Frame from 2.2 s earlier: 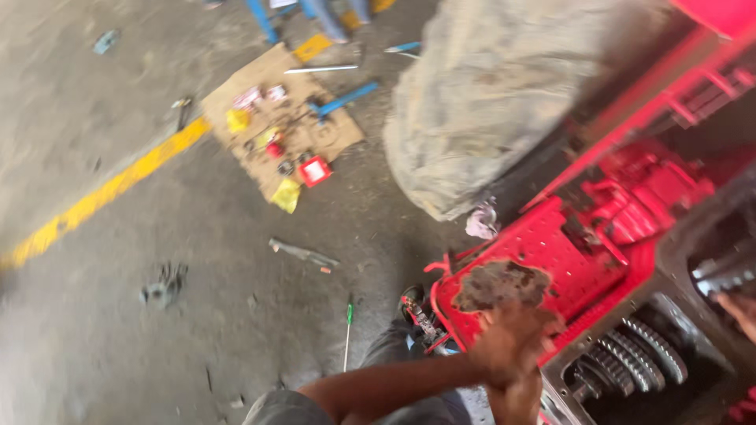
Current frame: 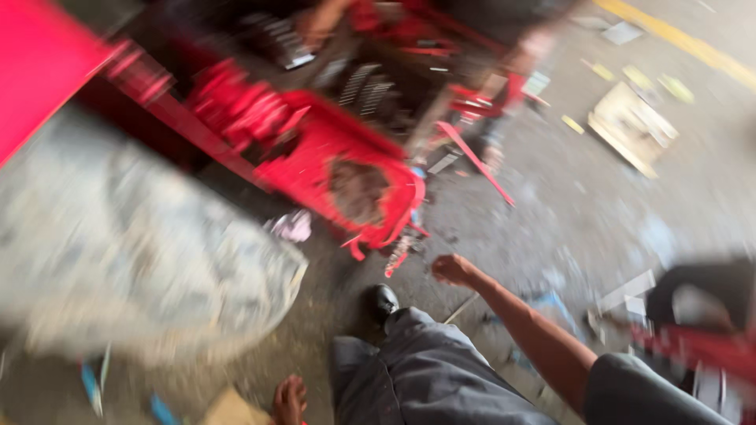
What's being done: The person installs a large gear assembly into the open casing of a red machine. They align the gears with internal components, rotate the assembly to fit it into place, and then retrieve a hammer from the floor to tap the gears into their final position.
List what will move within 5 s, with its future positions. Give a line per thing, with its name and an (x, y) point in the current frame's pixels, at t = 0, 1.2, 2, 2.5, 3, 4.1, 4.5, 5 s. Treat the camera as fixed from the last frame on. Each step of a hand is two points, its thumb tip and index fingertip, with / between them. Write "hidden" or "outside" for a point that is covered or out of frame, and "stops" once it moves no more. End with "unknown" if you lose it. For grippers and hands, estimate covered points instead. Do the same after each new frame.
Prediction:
small hammer with grey handle and yellow collar: hidden (598, 27) (598, 27) (598, 27) (598, 27) (600, 24) (597, 23) (579, 24)
left hand: (299, 363)/(299, 360) (541, 196)/(535, 196) (570, 107)/(565, 114) (586, 2)/(582, 11) outside (613, 12)/(611, 18) (610, 13)/(606, 16) (596, 4)/(595, 10)
right hand: (420, 263)/(420, 268) (609, 252)/(597, 253) (704, 144)/(691, 152) (688, 40)/(680, 47) (597, 14)/(596, 22) (601, 7)/(605, 8) outside outside

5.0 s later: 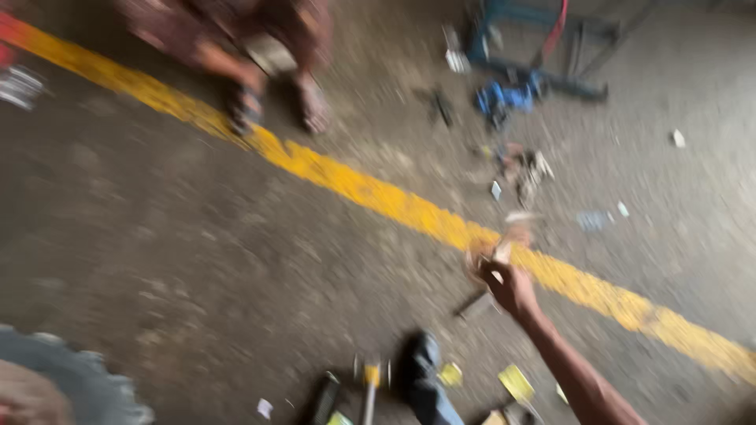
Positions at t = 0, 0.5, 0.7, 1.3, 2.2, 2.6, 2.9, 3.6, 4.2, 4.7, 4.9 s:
small hammer with grey handle and yellow collar: (371, 396) outside outside outside outside outside outside outside outside outside outside
stained white rag: (496, 250) outside outside outside outside hidden outside outside outside outside outside
left hand: (394, 366)/(393, 381) outside outside outside outside unknown
right hand: (488, 272)/(485, 267) outside outside outside outside outside outside outside outside outside outside

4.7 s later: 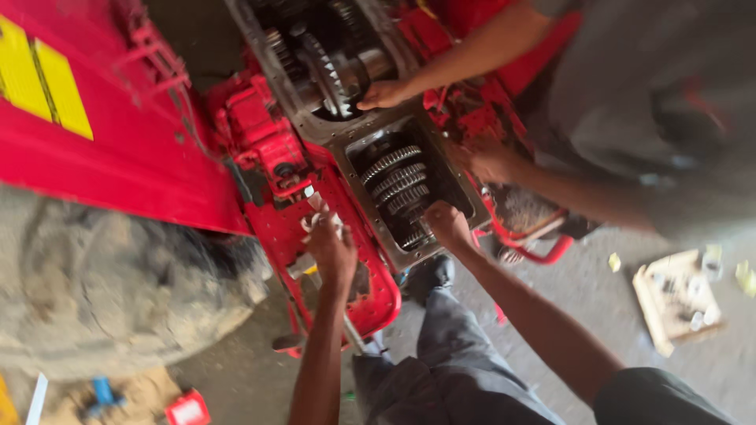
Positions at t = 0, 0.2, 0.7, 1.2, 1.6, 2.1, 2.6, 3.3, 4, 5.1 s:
stained white rag: (321, 220) (303, 242) stops
steel gear shaft assembly: (399, 184) (394, 186) (394, 182) (391, 193) (388, 194) (385, 189) (383, 191) (383, 199) (378, 192) (377, 192)
left hand: (347, 225)/(337, 208) (398, 234)/(397, 219) (380, 185)/(371, 162) (372, 165)/(355, 116) (369, 167)/(355, 126) (362, 159)/(349, 122) (360, 159)/(349, 125) (354, 152)/(343, 121) (359, 161)/(332, 123) (360, 161)/(321, 128)
right hand: (419, 214)/(423, 213) (405, 222)/(419, 213) (387, 225)/(383, 216) (400, 234)/(391, 218) (394, 234)/(390, 215) (385, 229)/(381, 213) (387, 231)/(380, 217) (389, 240)/(387, 226) (385, 242)/(378, 227) (377, 229)/(379, 226)

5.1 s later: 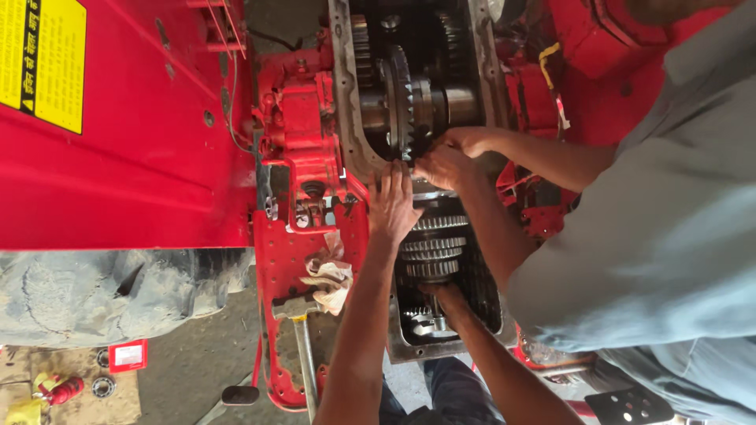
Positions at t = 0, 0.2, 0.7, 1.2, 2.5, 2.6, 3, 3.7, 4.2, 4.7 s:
stained white rag: (330, 281) (330, 281) (330, 281) (330, 281) (330, 281) (330, 281) (330, 281) (340, 276) (395, 408) (345, 395)
left hand: (427, 207)/(403, 158) (425, 206)/(403, 159) (423, 214)/(408, 169) (422, 210)/(408, 169) (421, 207)/(406, 164) (422, 205)/(405, 161) (426, 199)/(412, 157) (342, 288)/(345, 271) (407, 420)/(384, 395) outside
right hand: (414, 282)/(416, 277) (414, 282)/(415, 277) (421, 285)/(419, 277) (417, 282)/(419, 275) (419, 278)/(423, 267) (422, 276)/(427, 266) (412, 273)/(421, 260) (470, 357)/(449, 336) (427, 413)/(388, 408) outside

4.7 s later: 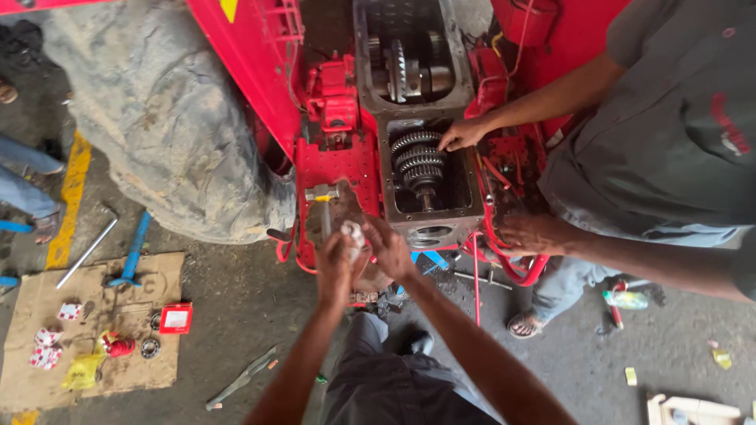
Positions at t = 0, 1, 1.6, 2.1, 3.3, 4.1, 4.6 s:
stained white rag: (353, 237) (321, 213) (321, 213) (321, 213) (321, 213) (304, 226) (375, 201)
steel gear shaft assembly: (418, 162) (423, 171) (423, 181) (423, 175) (424, 165) stops
left hand: (347, 234)/(352, 237) (407, 172)/(405, 172) (406, 186)/(407, 193) (409, 178)/(400, 180) (412, 157)/(412, 141) (333, 190)/(327, 187) (368, 215)/(363, 202)
right hand: (360, 224)/(360, 210) (443, 172)/(434, 178) (445, 187)/(436, 194) (454, 174)/(449, 181) (440, 154)/(436, 139) (437, 153)/(433, 147) (383, 205)/(362, 205)

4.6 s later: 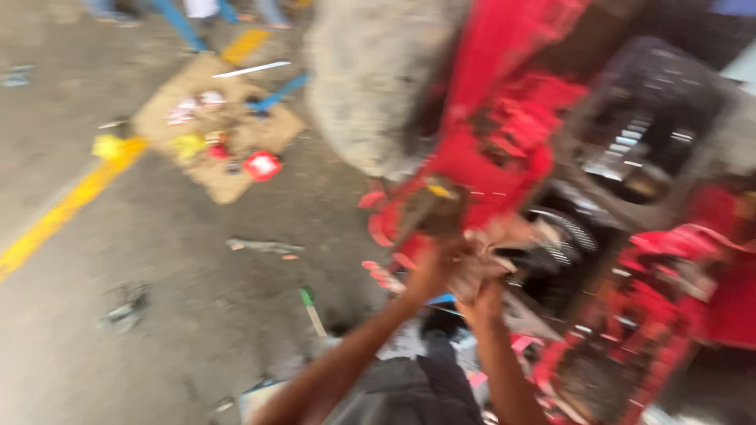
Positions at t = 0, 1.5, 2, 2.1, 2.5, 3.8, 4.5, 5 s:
stained white rag: (487, 254) (221, 160) (289, 232) (295, 251) (365, 344) outside outside outside
left hand: (468, 259)/(475, 243) (235, 158)/(260, 156) (289, 245)/(306, 246) (290, 268)/(305, 272) (360, 368)/(386, 364) outside outside outside
right hand: (489, 260)/(471, 241) (242, 124)/(263, 112) (263, 231)/(305, 240) (281, 255)/(322, 271) (375, 369)/(384, 336) outside outside outside

